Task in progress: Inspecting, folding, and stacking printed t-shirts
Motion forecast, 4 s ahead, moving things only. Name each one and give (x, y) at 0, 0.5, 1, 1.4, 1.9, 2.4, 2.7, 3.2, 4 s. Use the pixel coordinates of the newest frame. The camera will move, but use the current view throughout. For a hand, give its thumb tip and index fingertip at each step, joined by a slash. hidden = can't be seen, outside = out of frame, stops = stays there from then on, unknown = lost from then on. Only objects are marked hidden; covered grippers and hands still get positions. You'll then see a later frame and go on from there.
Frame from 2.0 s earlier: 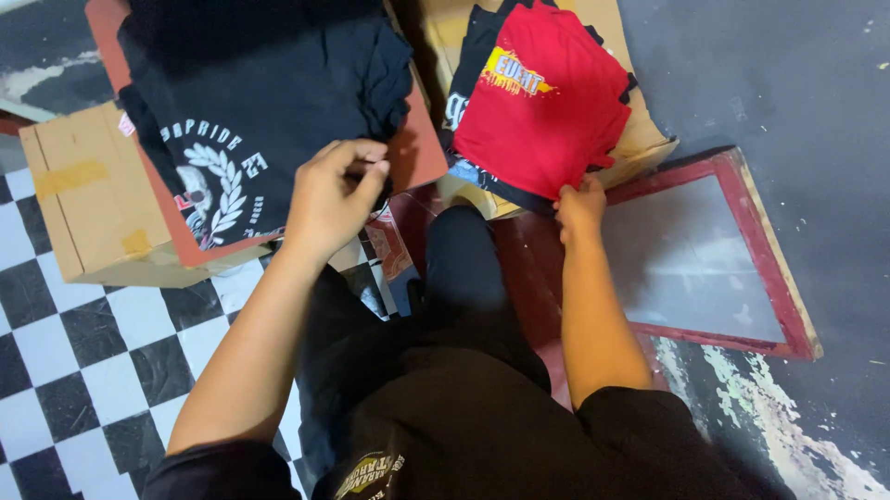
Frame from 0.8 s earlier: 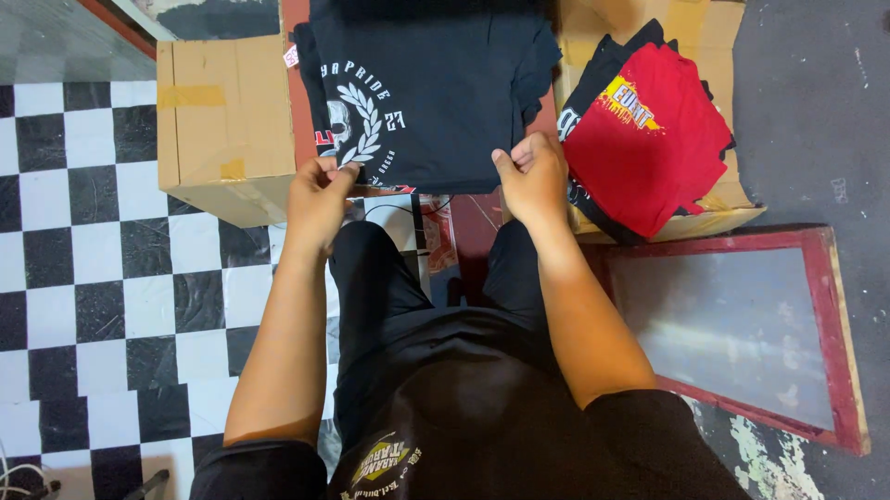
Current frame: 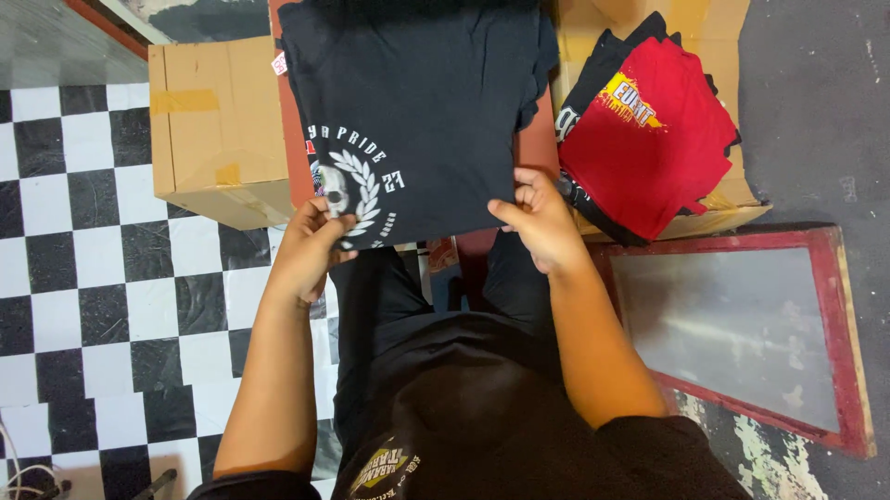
black t-shirt with white skull and laurel print: (413, 128) (411, 136) (441, 149) (636, 234) (824, 171) (727, 157) (874, 115) (720, 133) (701, 124)
left hand: (352, 218)/(345, 203) (353, 206)/(345, 197) (374, 187)/(354, 153) (546, 222)/(529, 109) (791, 111)/(863, 48) (728, 142)/(754, 50) (784, 67)/(849, 1) (641, 146)/(653, 122) (384, 198)/(369, 188)
right hand: (489, 205)/(511, 174) (480, 183)/(493, 172) (510, 170)/(516, 160) (702, 234)/(748, 164) (852, 198)/(873, 159) (714, 205)/(685, 191) (882, 162)/outside (674, 212)/(703, 195) (555, 177)/(565, 170)

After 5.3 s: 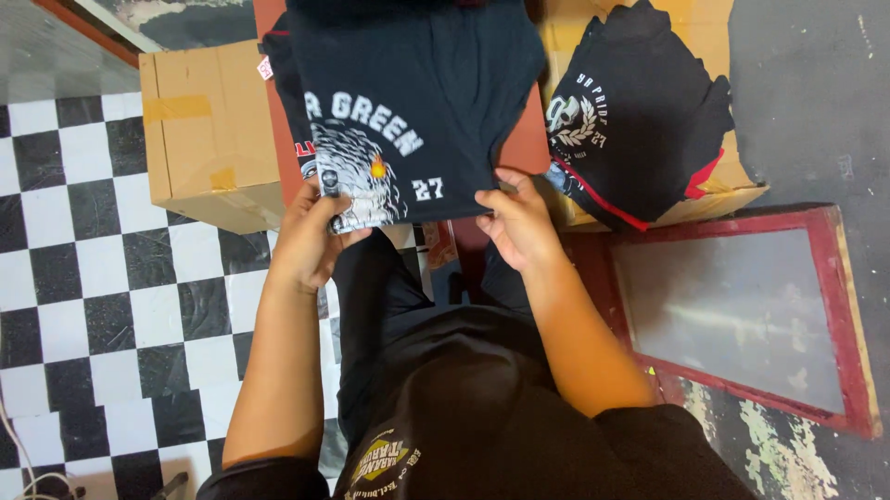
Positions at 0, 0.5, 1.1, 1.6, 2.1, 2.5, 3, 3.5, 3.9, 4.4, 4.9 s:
black t-shirt with GREEN 27 print: (410, 118) (414, 125) (530, 171) (807, 109) (647, 117) (653, 106) (641, 118) stops
black t-shirt with red Metallica print: (289, 104) (289, 104) (289, 104) (289, 104) (289, 104) (289, 104) (289, 104) (393, 114) (395, 116) (400, 130) (384, 132)
left hand: (346, 198)/(342, 178) (345, 174)/(346, 173) (467, 181)/(456, 87) (704, 88)/(755, 9) (570, 171)/(574, 144) (440, 173)/(438, 158) (340, 194)/(314, 179) (330, 180)/(318, 180) (329, 183)/(319, 176) (332, 197)/(329, 197) (302, 194)/(296, 191)
right hand: (473, 192)/(494, 172) (466, 152)/(472, 151) (607, 197)/(632, 129) (820, 154)/outside (664, 189)/(686, 175) (646, 188)/(682, 175) (470, 172)/(489, 161) (475, 170)/(490, 169) (474, 179)/(491, 179) (470, 194)/(486, 200) (458, 186)/(481, 183)

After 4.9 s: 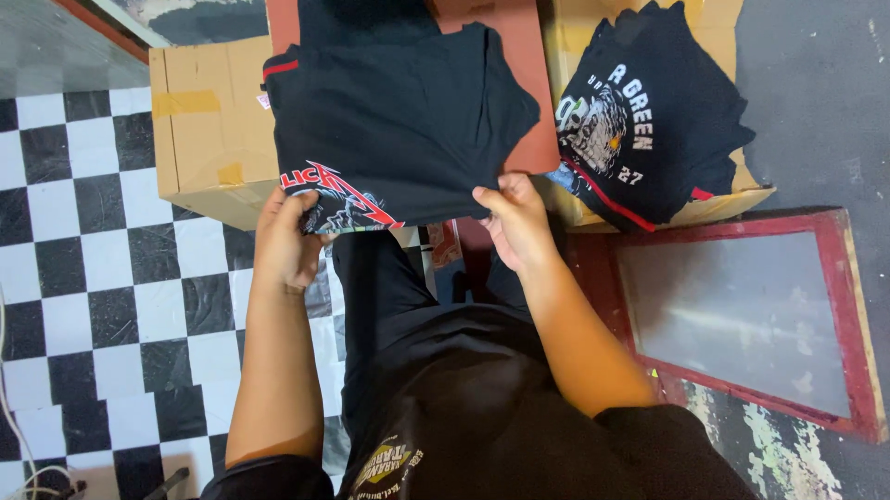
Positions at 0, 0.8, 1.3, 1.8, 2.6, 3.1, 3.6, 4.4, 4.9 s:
black t-shirt with red Metallica print: (396, 132) (404, 141) (407, 133) (406, 136) (405, 153) (401, 172) (504, 141) (672, 99) (654, 100)
left hand: (314, 192)/(308, 189) (309, 195)/(305, 191) (295, 171)/(290, 187) (309, 188)/(304, 193) (326, 208)/(316, 202) (326, 203)/(319, 189) (410, 122)/(397, 124) (576, 107)/(588, 91) (485, 148)/(487, 139)
right hand: (470, 186)/(492, 183) (484, 156)/(497, 166) (507, 152)/(516, 135) (491, 135)/(498, 122) (478, 174)/(504, 177) (478, 187)/(485, 170) (570, 162)/(588, 133) (660, 161)/(712, 165) (589, 204)/(600, 186)

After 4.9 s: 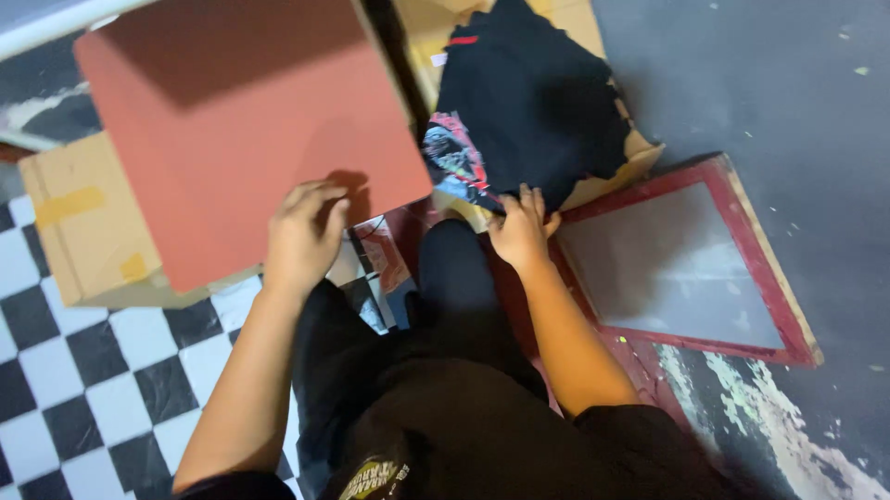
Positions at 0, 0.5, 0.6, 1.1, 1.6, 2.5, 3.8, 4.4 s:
reddish-brown rectangular mat: (257, 118) (257, 118) (267, 140) (268, 144) (279, 149) (279, 140) (291, 147) (292, 147)
left hand: (343, 204)/(344, 194) (217, 280)/(176, 266) (222, 281)/(180, 268) (218, 274)/(178, 261) (227, 274)/(181, 258) (228, 266)/(182, 252) (235, 267)/(194, 256) (219, 255)/(204, 262)
right hand: (492, 222)/(500, 201) (419, 206)/(438, 173) (421, 208)/(440, 175) (421, 209)/(438, 168) (422, 210)/(442, 172) (420, 202)/(442, 164) (424, 204)/(448, 170) (437, 178)/(455, 168)

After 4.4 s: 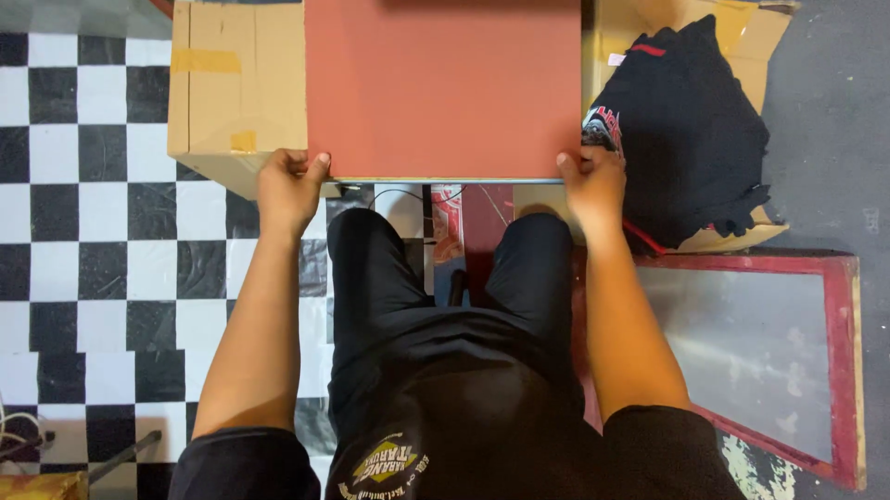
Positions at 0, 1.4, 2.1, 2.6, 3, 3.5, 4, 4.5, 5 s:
black t-shirt with red Metallica print: (679, 136) (679, 136) (679, 136) (679, 136) (679, 136) (679, 136) (683, 110) (716, 115) (712, 128)
reddish-brown rectangular mat: (442, 78) (450, 56) (450, 58) (450, 65) (459, 44) stops
left hand: (328, 158)/(310, 160) (328, 164)/(311, 166) (352, 196)/(310, 143) (351, 193)/(309, 142) (388, 184)/(335, 114) (463, 163)/(448, 135) (479, 164)/(478, 151) (590, 167)/(590, 153) (629, 157)/(624, 152)
right hand: (558, 160)/(576, 157) (557, 167)/(572, 163) (549, 197)/(579, 147) (551, 197)/(576, 153) (519, 185)/(564, 119) (605, 154)/(614, 142) (591, 137)/(598, 137) (664, 153)/(671, 161) (640, 175)/(650, 175)

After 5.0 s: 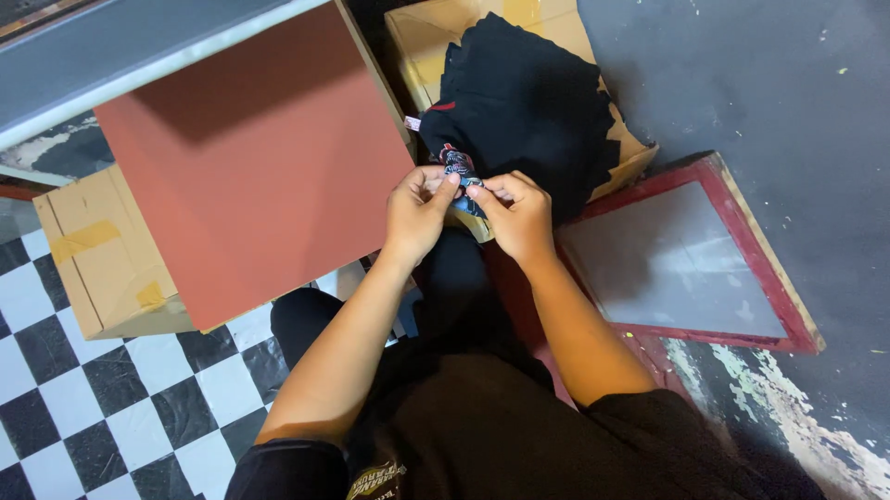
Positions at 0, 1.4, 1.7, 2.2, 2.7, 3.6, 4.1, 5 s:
black t-shirt with red Metallica print: (517, 122) (509, 123) (513, 128) (507, 132) (499, 138) (463, 167) (344, 241) (332, 233)
left hand: (457, 179)/(455, 175) (430, 181)/(432, 162) (421, 174)/(429, 153) (397, 139)/(392, 134) (390, 152)/(383, 135) (386, 223)/(367, 193) (282, 226)/(303, 204) (232, 253)/(209, 240)
right hand: (470, 191)/(478, 188) (453, 218)/(469, 187) (516, 224)/(518, 205) (532, 201)/(532, 203) (522, 229)/(526, 221) (522, 140)/(536, 110) (346, 203)/(333, 194) (396, 179)/(409, 169)

